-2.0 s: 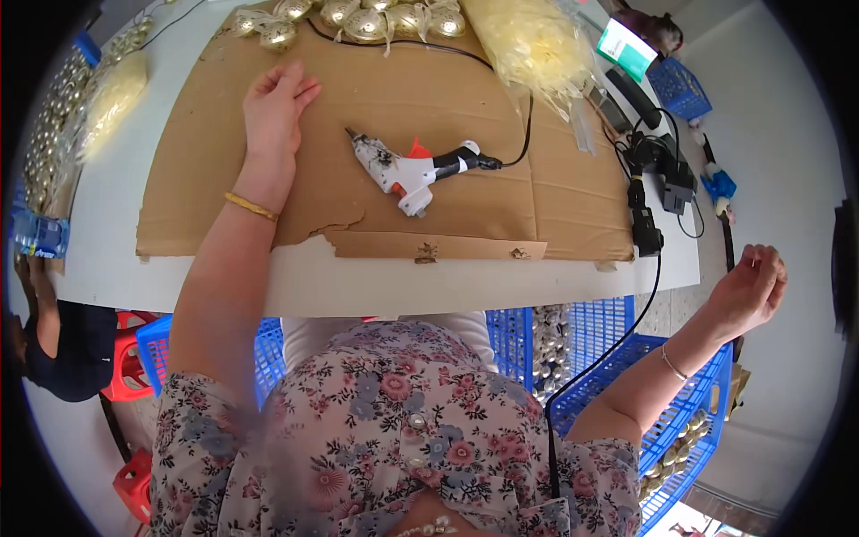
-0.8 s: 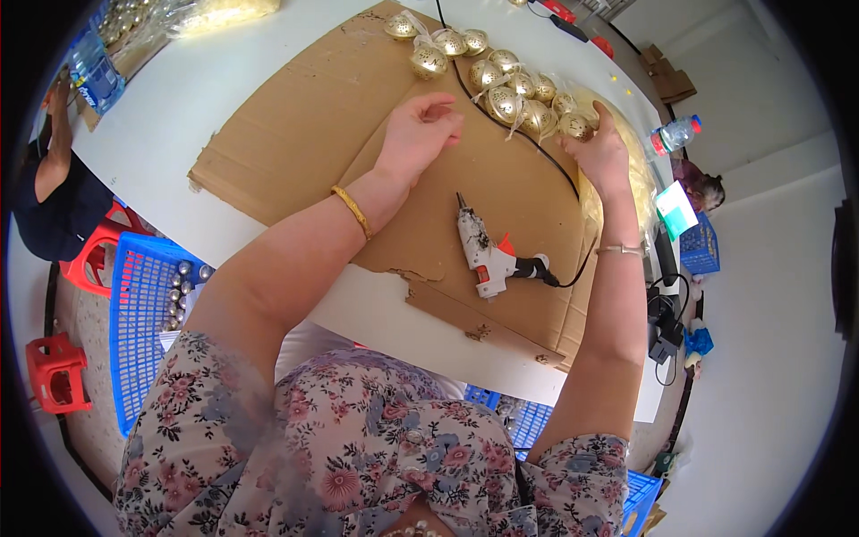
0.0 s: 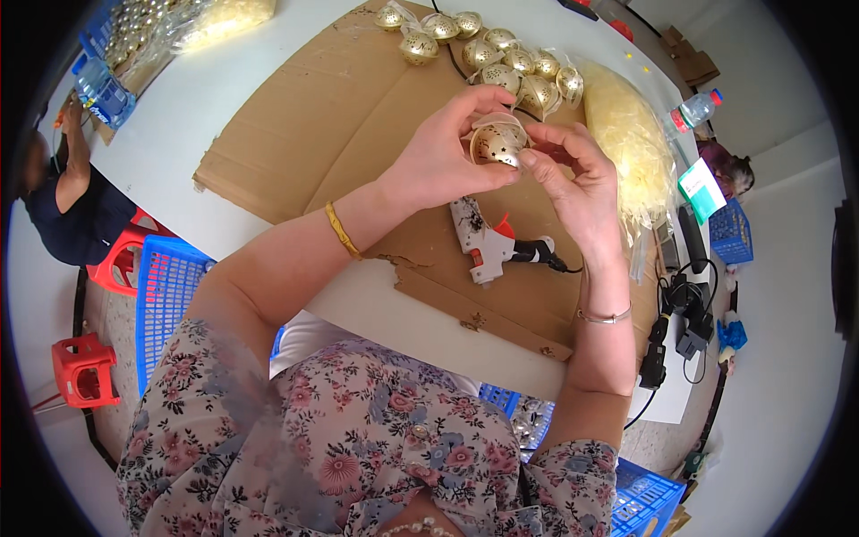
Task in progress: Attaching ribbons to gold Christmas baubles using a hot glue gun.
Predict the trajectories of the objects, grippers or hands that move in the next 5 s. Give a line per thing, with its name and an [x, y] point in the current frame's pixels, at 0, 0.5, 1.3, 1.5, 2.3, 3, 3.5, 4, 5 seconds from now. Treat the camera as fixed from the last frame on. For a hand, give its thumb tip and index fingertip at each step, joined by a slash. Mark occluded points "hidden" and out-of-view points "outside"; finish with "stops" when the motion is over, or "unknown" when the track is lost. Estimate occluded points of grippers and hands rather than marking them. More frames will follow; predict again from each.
gold bauble with ribbon loop: [495, 145] [501, 158] [504, 161] [505, 160] [498, 169] [495, 166] [491, 163] [505, 180] [506, 184]
left hand: [515, 176]/[511, 103] [511, 182]/[510, 106] [506, 150]/[512, 118] [504, 143]/[517, 118] [509, 170]/[523, 143] [501, 158]/[515, 134] [495, 139]/[510, 130] [515, 177]/[531, 153] [518, 207]/[535, 157]
right hand: [523, 160]/[532, 125] [531, 160]/[530, 149] [590, 134]/[586, 119] [590, 135]/[585, 116] [590, 137]/[588, 118] [596, 144]/[592, 134] [593, 168]/[589, 154] [610, 150]/[609, 152] [599, 142]/[594, 147]

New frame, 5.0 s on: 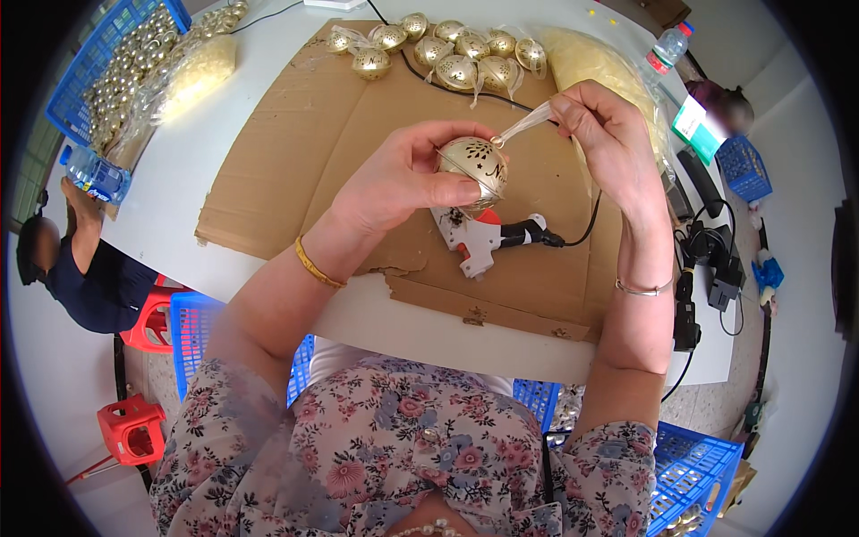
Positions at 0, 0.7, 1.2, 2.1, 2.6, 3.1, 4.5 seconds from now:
gold bauble with ribbon loop: [472, 173] [482, 195] [490, 197] [394, 98] [398, 90] [431, 105] [430, 103]
white hot glue gun: [474, 238] [474, 238] [474, 238] [471, 231] [552, 153] [587, 111] [552, 108]
left hand: [478, 193]/[493, 138] [480, 222]/[503, 158] [482, 223]/[511, 152] [389, 100]/[392, 72] [388, 89]/[399, 64] [425, 120]/[429, 67] [422, 115]/[432, 65]
right hand: [557, 104]/[556, 111] [506, 126]/[503, 134] [492, 136]/[476, 129] [508, 253]/[482, 203] [583, 219]/[534, 150] [624, 177]/[547, 107] [588, 167]/[545, 110]

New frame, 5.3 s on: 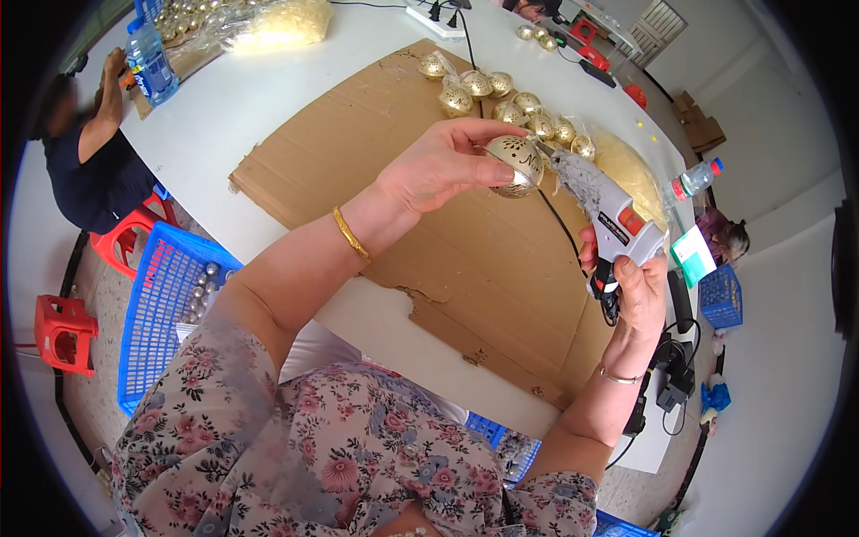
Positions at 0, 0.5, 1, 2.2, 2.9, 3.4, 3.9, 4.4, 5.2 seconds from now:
gold bauble with ribbon loop: [513, 165] [512, 166] [511, 168] [481, 156] [516, 206] [507, 178] [462, 136] [474, 151] [478, 155]
white hot glue gun: [612, 215] [613, 215] [613, 215] [523, 300] [594, 273] [583, 293] [505, 311] stops
left hand: [506, 171]/[523, 134] [506, 172]/[522, 135] [501, 179]/[519, 140] [478, 153]/[488, 132] [509, 216]/[535, 183] [497, 185]/[517, 158] [459, 132]/[460, 118] [473, 147]/[476, 130] [477, 152]/[483, 133]
right hand: [623, 265]/[599, 219] [621, 263]/[599, 220] [633, 259]/[599, 227] [537, 340]/[537, 295] [593, 319]/[574, 270] [581, 335]/[574, 298] [568, 330]/[576, 294] [619, 284]/[617, 276] [619, 283]/[616, 280]

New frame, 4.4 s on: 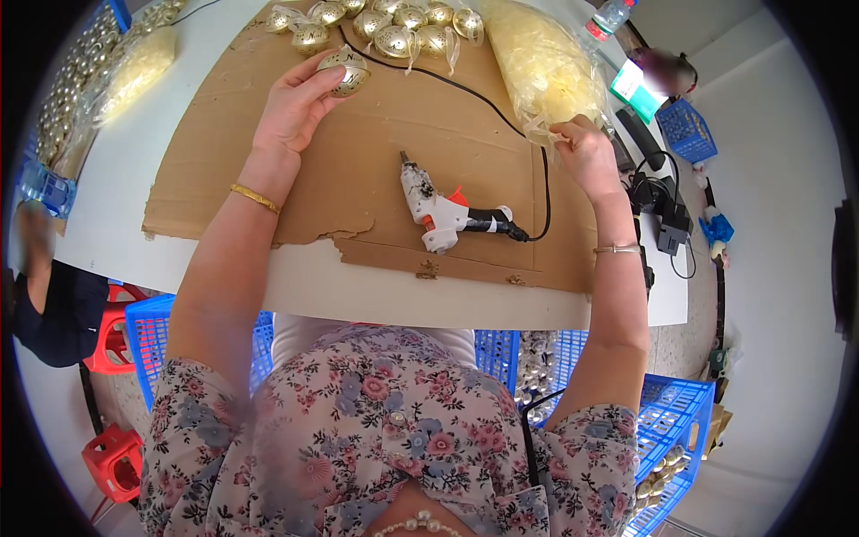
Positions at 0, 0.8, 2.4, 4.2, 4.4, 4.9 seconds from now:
gold bauble with ribbon loop: [344, 72] [348, 74] [413, 111] [392, 81] stops
sheer cream ribbon bow: [541, 134] hidden [422, 92] [420, 64] [419, 66] [404, 55]
left hand: [337, 69]/[339, 53] [342, 71]/[346, 52] [416, 143]/[425, 81] [399, 104]/[405, 63] [398, 106]/[406, 65] [402, 112]/[387, 53]
right hand: [565, 139]/[559, 131] [566, 138]/[562, 137] [456, 96]/[452, 87] [457, 107]/[437, 75] stops

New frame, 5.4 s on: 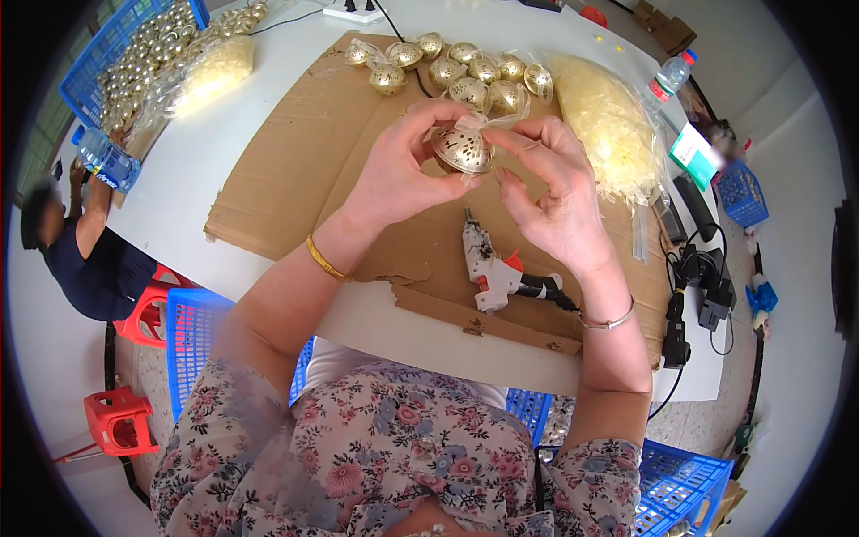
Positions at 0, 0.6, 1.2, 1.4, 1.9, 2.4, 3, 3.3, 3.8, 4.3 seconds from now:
gold bauble with ribbon loop: [463, 146] [471, 147] [485, 162] [515, 164] [659, 221] [625, 423] hidden hidden hidden hidden
sheer cream ribbon bow: [483, 125] [485, 120] [506, 149] [511, 147] [650, 200] hidden hidden hidden hidden hidden
gold bauble with ribbon loop: [506, 97] [506, 97] [506, 97] [506, 97] [506, 97] [506, 97] [506, 97] [506, 97] [506, 97] [518, 85]
left hand: [474, 181]/[470, 120] [474, 179]/[469, 111] [486, 193]/[484, 145] [481, 186]/[485, 139] [456, 143]/[455, 132] [420, 117]/[425, 113] [401, 115]/[408, 113] [415, 128]/[421, 123] [426, 130]/[431, 127] [417, 126]/[427, 120]
right hand: [517, 175]/[496, 135] [514, 153]/[515, 133] [480, 191]/[493, 133] [507, 192]/[522, 138] [652, 238]/[673, 204] [636, 427]/[630, 423] [661, 438]/[668, 437] [777, 368]/[785, 357] [532, 99]/[522, 67] [529, 109]/[536, 78]

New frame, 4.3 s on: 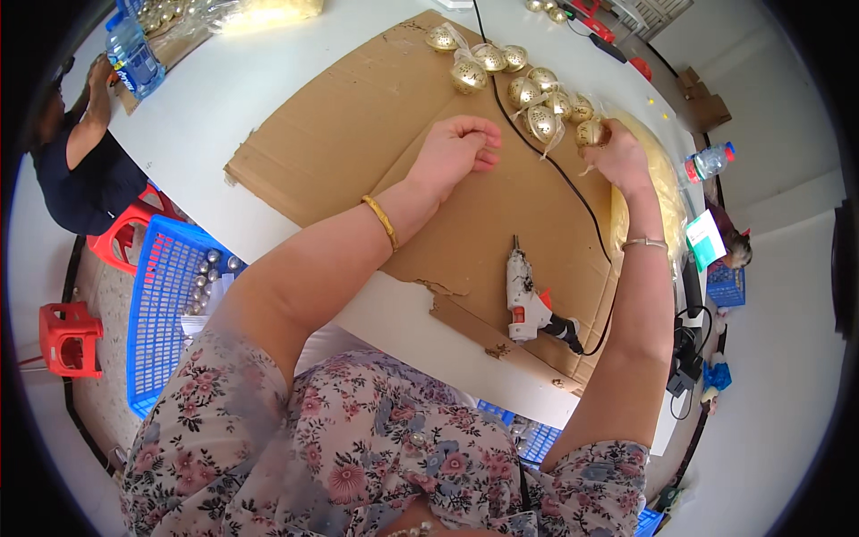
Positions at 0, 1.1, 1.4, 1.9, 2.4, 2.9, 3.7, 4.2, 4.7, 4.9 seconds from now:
gold bauble with ribbon loop: [591, 133] [544, 180] [546, 191] [539, 184] [548, 197] [556, 205] [565, 227] [561, 235] [559, 239] [559, 242]
left hand: [485, 135]/[496, 133] [543, 182]/[545, 145] [540, 186]/[550, 159] [538, 171]/[552, 157] [538, 171]/[549, 163] [548, 209]/[553, 160] [543, 215]/[564, 200] [541, 214]/[563, 202] [540, 212]/[561, 202] [554, 245]/[566, 213]
right hand: [587, 156]/[601, 129] [561, 198]/[568, 166] [579, 198]/[575, 186] [598, 189]/[594, 188] [623, 198]/[619, 172] [620, 197]/[618, 179] [634, 200]/[631, 188] [630, 197]/[624, 178] [630, 200]/[630, 177] [636, 190]/[632, 183]

